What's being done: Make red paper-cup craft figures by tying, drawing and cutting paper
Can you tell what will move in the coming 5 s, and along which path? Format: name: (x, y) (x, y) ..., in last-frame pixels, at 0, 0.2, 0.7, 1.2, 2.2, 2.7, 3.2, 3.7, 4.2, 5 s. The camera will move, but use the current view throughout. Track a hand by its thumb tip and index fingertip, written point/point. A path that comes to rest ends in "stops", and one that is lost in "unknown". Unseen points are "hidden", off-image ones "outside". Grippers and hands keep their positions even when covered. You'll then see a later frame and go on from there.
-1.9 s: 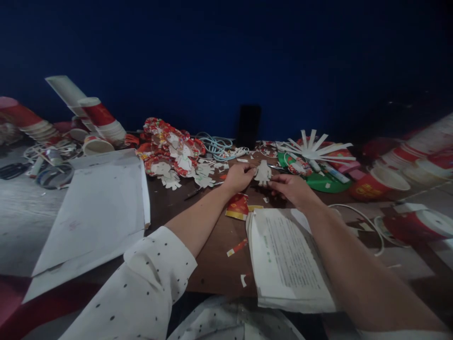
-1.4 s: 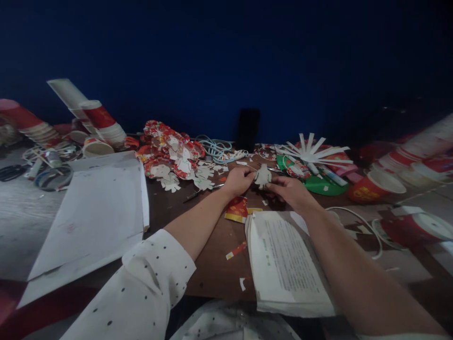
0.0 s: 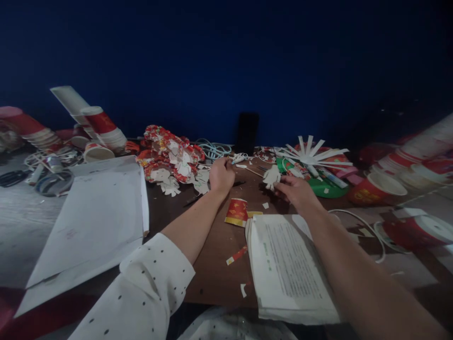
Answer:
white paper doll cutout: (272, 177) (273, 176) (265, 179) (260, 180) (261, 179) (264, 181) (270, 175) (273, 188) (269, 191) (269, 191)
left hand: (229, 162)/(233, 161) (237, 168)/(241, 167) (245, 171)/(247, 170) (253, 178)/(255, 179) (253, 178)/(254, 179) (254, 179)/(254, 180) (248, 171)/(248, 170) (238, 171)/(239, 170) stops
right hand: (273, 183)/(272, 182) (274, 183)/(273, 179) (271, 185)/(267, 178) (266, 187)/(263, 181) (261, 186)/(261, 190) (263, 187)/(262, 193) (273, 178)/(274, 180) (277, 189)/(274, 182) (269, 234)/(272, 238) (261, 218)/(261, 216)

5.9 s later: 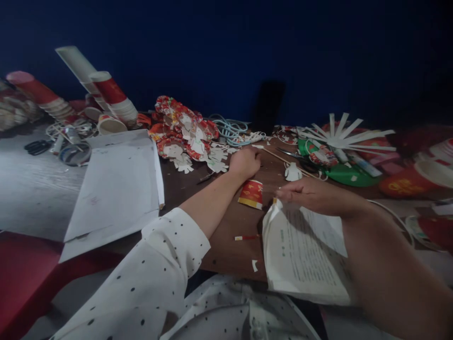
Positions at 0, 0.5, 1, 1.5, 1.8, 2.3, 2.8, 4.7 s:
red and white paper cup piece: (275, 201) (273, 204) (282, 157) (280, 154) (285, 154) (281, 154) (283, 159) (271, 157)
left hand: (259, 154)/(258, 155) (259, 154)/(258, 154) (262, 141)/(264, 146) (270, 148)/(272, 146) (271, 149)/(274, 139) (271, 148)/(270, 153) (281, 158)/(277, 163) (261, 156)/(265, 148)
right hand: (276, 194)/(283, 205) (279, 189)/(280, 194) (298, 155)/(300, 159) (296, 156)/(295, 155) (291, 160)/(293, 157) (289, 162)/(288, 165) (283, 164)/(283, 167) outside

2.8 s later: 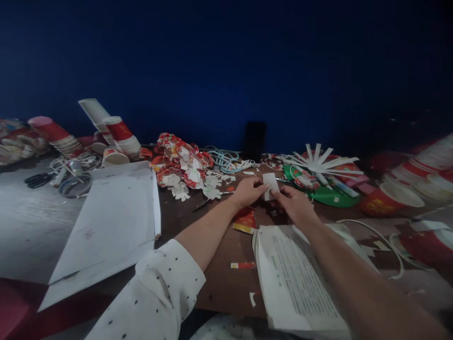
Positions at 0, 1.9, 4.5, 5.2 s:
red and white paper cup piece: (270, 185) (260, 183) stops
left hand: (268, 185)/(266, 188) (251, 182)/(254, 175) (252, 179)/(257, 173) (261, 171)/(258, 168)
right hand: (270, 190)/(271, 193) (419, 204)/(422, 203) unknown

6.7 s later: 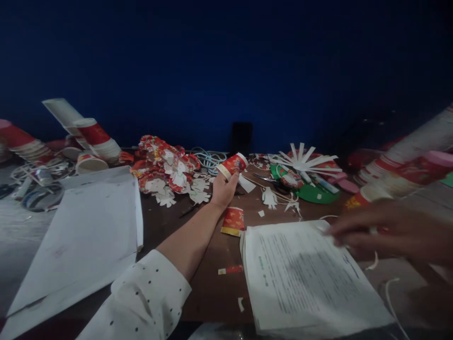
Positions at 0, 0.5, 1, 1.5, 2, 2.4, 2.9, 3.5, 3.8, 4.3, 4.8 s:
red paper cup: (233, 166) (227, 163) (226, 161) (231, 162) (247, 170) (248, 170) (223, 151) (220, 151) (234, 154) stops
black-handled scissors: (273, 181) (269, 182) (263, 180) (265, 160) (268, 165) (271, 165) (251, 175) (238, 186) (245, 183) stops
left hand: (239, 171)/(238, 171) (227, 166)/(230, 164) (230, 167)/(229, 164) (235, 171)/(235, 166) (245, 175)/(246, 173) (246, 173)/(244, 177) (222, 163)/(223, 163) (219, 165)/(219, 163) (228, 167)/(229, 167) stops

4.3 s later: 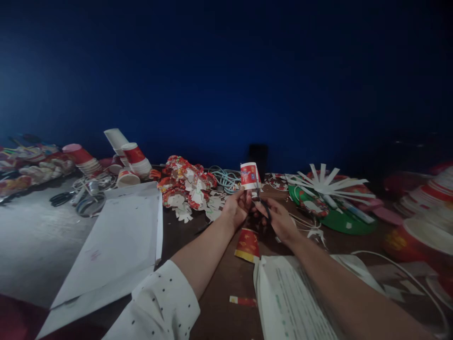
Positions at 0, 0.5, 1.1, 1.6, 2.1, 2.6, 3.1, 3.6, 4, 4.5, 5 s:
black-handled scissors: (260, 202) (260, 202) (260, 202) (260, 203) (258, 205) (264, 202) (267, 200) (272, 198) (274, 196) (275, 196) (279, 196)
left hand: (243, 189)/(245, 188) (242, 188)/(245, 187) (243, 190)/(247, 188) (243, 189)/(247, 189) (247, 187)/(251, 195) (253, 188)/(259, 198) (256, 188)/(259, 197) (253, 190)/(253, 193) (254, 188)/(252, 192) (241, 183)/(241, 185) (237, 183)/(238, 186)
right hand: (255, 205)/(252, 199) (256, 203)/(252, 200) (257, 204)/(253, 200) (256, 204)/(253, 202) (253, 205)/(251, 203) (257, 203)/(257, 200) (260, 199)/(263, 200) (266, 195)/(269, 201) (268, 193)/(274, 201) (268, 193)/(275, 201) (273, 192)/(276, 197)

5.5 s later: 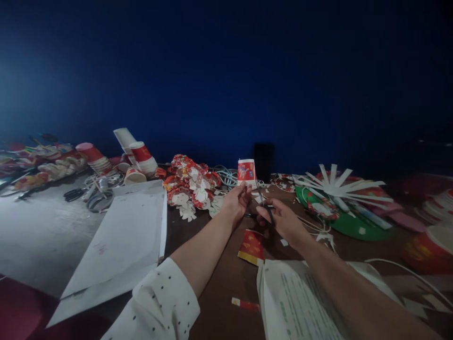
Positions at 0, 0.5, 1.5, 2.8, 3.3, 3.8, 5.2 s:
red paper cup: (246, 173) (252, 174) (256, 176) (263, 180) (253, 178) (253, 175) (256, 177)
black-handled scissors: (264, 205) (262, 209) (262, 207) (277, 199) (273, 200) (270, 197) (263, 210)
left hand: (244, 184)/(244, 184) (249, 187)/(249, 188) (253, 188)/(254, 191) (258, 190)/(255, 193) (242, 183)/(242, 187) (247, 186)/(246, 186) (253, 187)/(253, 193)
right hand: (256, 208)/(260, 206) (253, 212)/(258, 208) (256, 211)/(260, 208) (270, 198)/(275, 205) (267, 199)/(273, 206) (263, 201)/(267, 202) (256, 211)/(260, 210)

